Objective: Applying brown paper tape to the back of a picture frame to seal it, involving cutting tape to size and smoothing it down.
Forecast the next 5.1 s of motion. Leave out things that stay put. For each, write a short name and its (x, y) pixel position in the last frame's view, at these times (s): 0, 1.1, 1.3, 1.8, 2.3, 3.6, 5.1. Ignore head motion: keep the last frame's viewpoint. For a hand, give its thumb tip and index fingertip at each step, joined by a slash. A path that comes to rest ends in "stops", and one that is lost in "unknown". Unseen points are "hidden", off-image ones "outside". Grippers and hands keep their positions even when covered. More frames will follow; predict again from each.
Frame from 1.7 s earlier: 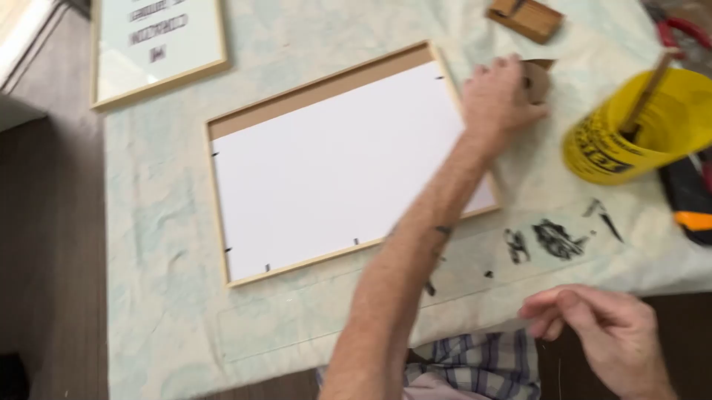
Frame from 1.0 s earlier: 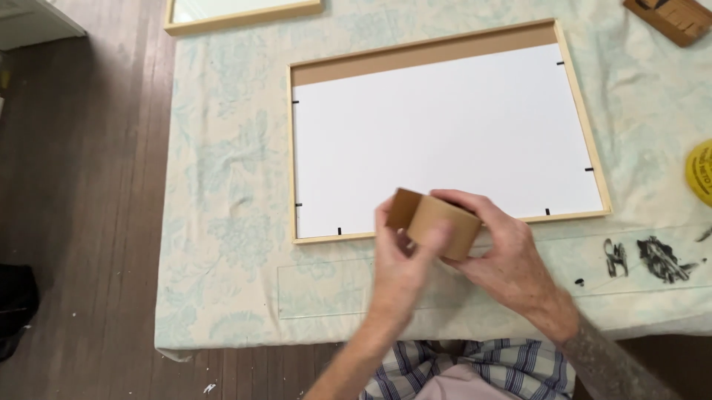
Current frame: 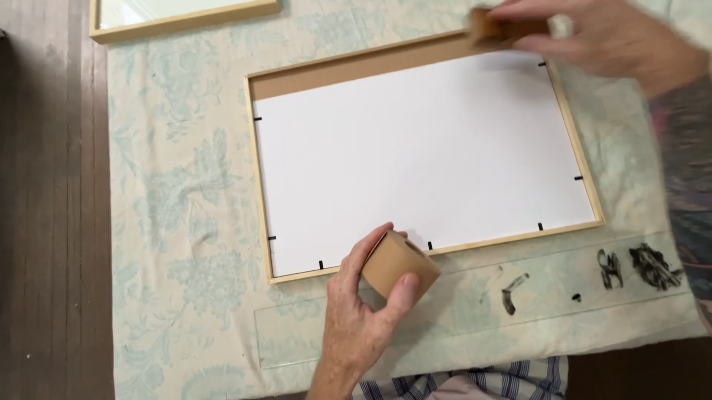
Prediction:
roll of brown paper tape: (399, 269) (414, 289) (400, 298) (298, 318) (225, 303) (226, 293) (628, 216)
small wooden block: (506, 29) (610, 14) (654, 36) hidden hidden hidden hidden
left hand: (414, 277)/(394, 227) (402, 277)/(389, 226) (384, 274)/(382, 230) (315, 305)/(327, 236) (256, 263)/(254, 240) (265, 279)/(262, 279) (284, 287)/(282, 279)
right hand: (519, 46)/(493, 14) (621, 21)/outside (560, 76)/(568, 30) (371, 299)/(353, 229) (295, 291)/(287, 231) (294, 285)/(287, 234) (617, 229)/(583, 170)

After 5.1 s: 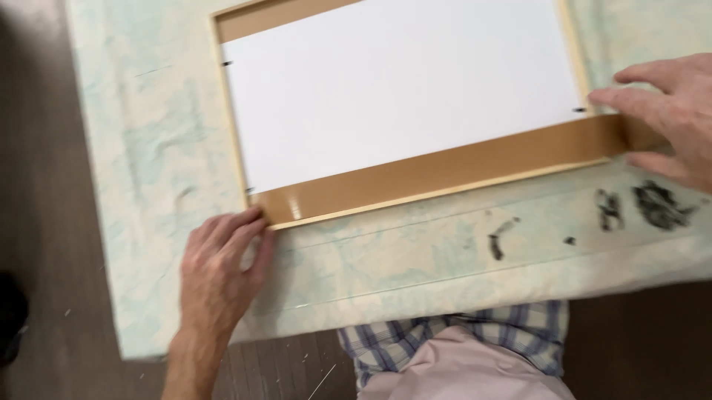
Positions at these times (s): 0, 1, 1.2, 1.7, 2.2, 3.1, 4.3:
roll of brown paper tape: (645, 133) (670, 123) stops
strip of brown paper tape: (434, 172) (398, 181) (441, 165) (434, 168) (423, 178) (427, 165) (425, 162)
left hand: (271, 229)/(268, 221) (299, 210)/(266, 212) (286, 216)/(266, 216) (278, 215)/(267, 206) (297, 208)/(263, 209) (423, 198)/(439, 174) (324, 233)/(279, 201)
right hand: (633, 155)/(599, 88) (411, 188)/(423, 184) (299, 210)/(295, 208) (365, 203)/(367, 201) (517, 179)/(500, 166) (548, 157)/(526, 138) (549, 145)/(540, 136)

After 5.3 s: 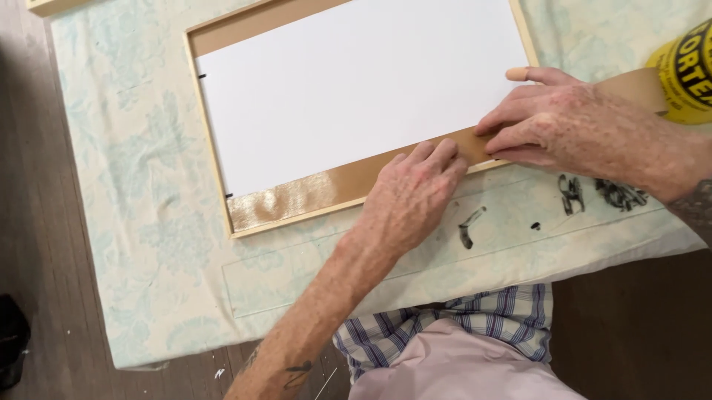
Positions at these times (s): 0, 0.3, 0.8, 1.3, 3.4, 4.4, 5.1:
strip of brown paper tape: (373, 178) (370, 176) (373, 175) (376, 177) (421, 161) (377, 174) (379, 175)
left hand: (438, 184)/(453, 169) (436, 179)/(446, 176) (436, 180)/(448, 173) (451, 171)/(468, 156) (312, 210)/(289, 208) (481, 162)/(504, 158) (506, 156)/(518, 143)
right hand: (501, 159)/(489, 148) (500, 157)/(487, 147) (540, 149)/(531, 139) (559, 140)/(557, 130) (559, 132)/(553, 125) (532, 146)/(524, 136) (558, 132)/(557, 121)

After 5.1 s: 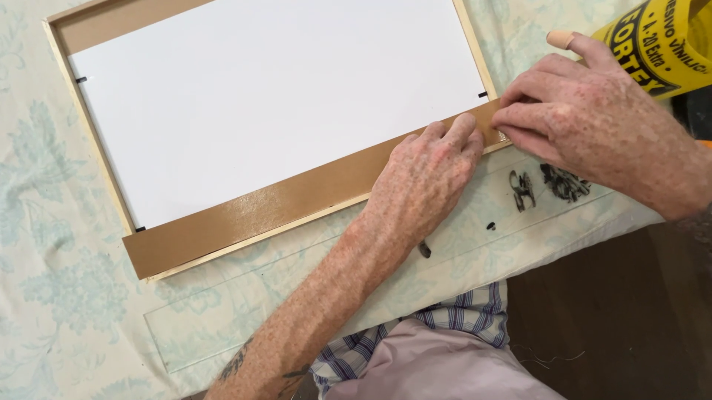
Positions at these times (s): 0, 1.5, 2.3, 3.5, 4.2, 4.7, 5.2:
roll of brown paper tape: hidden hidden (582, 93) (574, 105) stops
strip of brown paper tape: (323, 187) (330, 185) (345, 163) (589, 271) (614, 286) (602, 292) (582, 279)
left hand: (454, 156)/(465, 142) (442, 153)/(466, 143) (523, 120)/(527, 107) (630, 167)/(623, 151) (624, 159)/(623, 156) (621, 196)/(612, 149) (608, 177)/(590, 156)
right hand: (504, 131)/(503, 119) (496, 104)/(502, 92) (565, 127)/(615, 66) (630, 169)/(630, 147) (701, 151)/(703, 147) (683, 139)/outside outside

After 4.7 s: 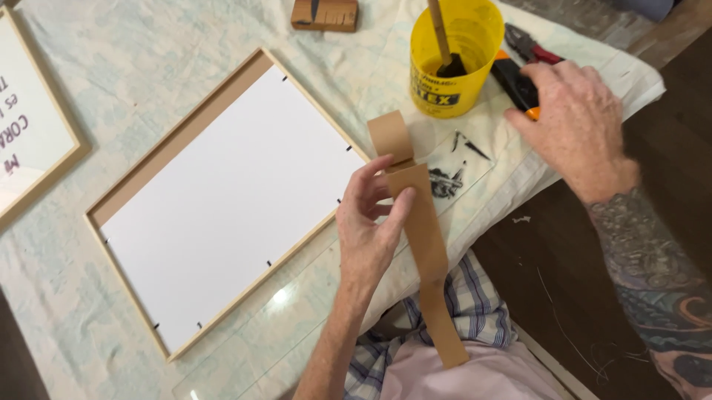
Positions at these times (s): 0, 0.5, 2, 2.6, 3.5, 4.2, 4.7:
strip of brown paper tape: (432, 263) (427, 258) (422, 253) (426, 253) (423, 257) (417, 245) (419, 218)
black and orange utility knife: (517, 87) (608, 120) (479, 144) (479, 137) (476, 146) (535, 119) (545, 118)
left hand: (409, 191)/(394, 161) (401, 180)/(397, 168) (400, 185)/(398, 166) (413, 187)/(412, 174) (424, 193)/(422, 181) (397, 173)/(403, 159) (369, 107)/(365, 93)
right hand: (506, 116)/(527, 70) (646, 121)/(627, 111) (484, 132)/(460, 125) (493, 122)/(464, 117) (499, 134)/(467, 122) (544, 129)/(531, 89) (547, 135)/(538, 94)

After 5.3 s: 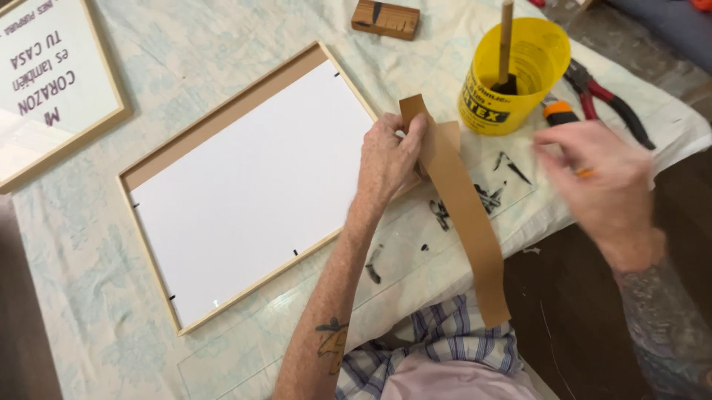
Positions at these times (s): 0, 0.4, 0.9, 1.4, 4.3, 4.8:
roll of brown paper tape: (447, 138) (419, 145) (393, 111) (406, 97) (406, 97) hidden
strip of brown paper tape: (468, 211) (449, 216) (383, 257) (332, 294) (324, 296) (319, 308)
foam brush with wooden handle: (505, 49) (505, 49) (505, 49) hidden (324, 270) (189, 384)
left hand: (421, 117)/(413, 144) (390, 120)/(404, 130) (328, 196)/(337, 191) (199, 351)/(173, 343) (242, 375)/(228, 374) (226, 369)/(218, 367)
right hand: (533, 147)/(538, 136) (445, 133)/(427, 120) (406, 95)/(383, 103) (426, 257)/(403, 235) (387, 212)/(387, 205) (261, 334)/(255, 324)

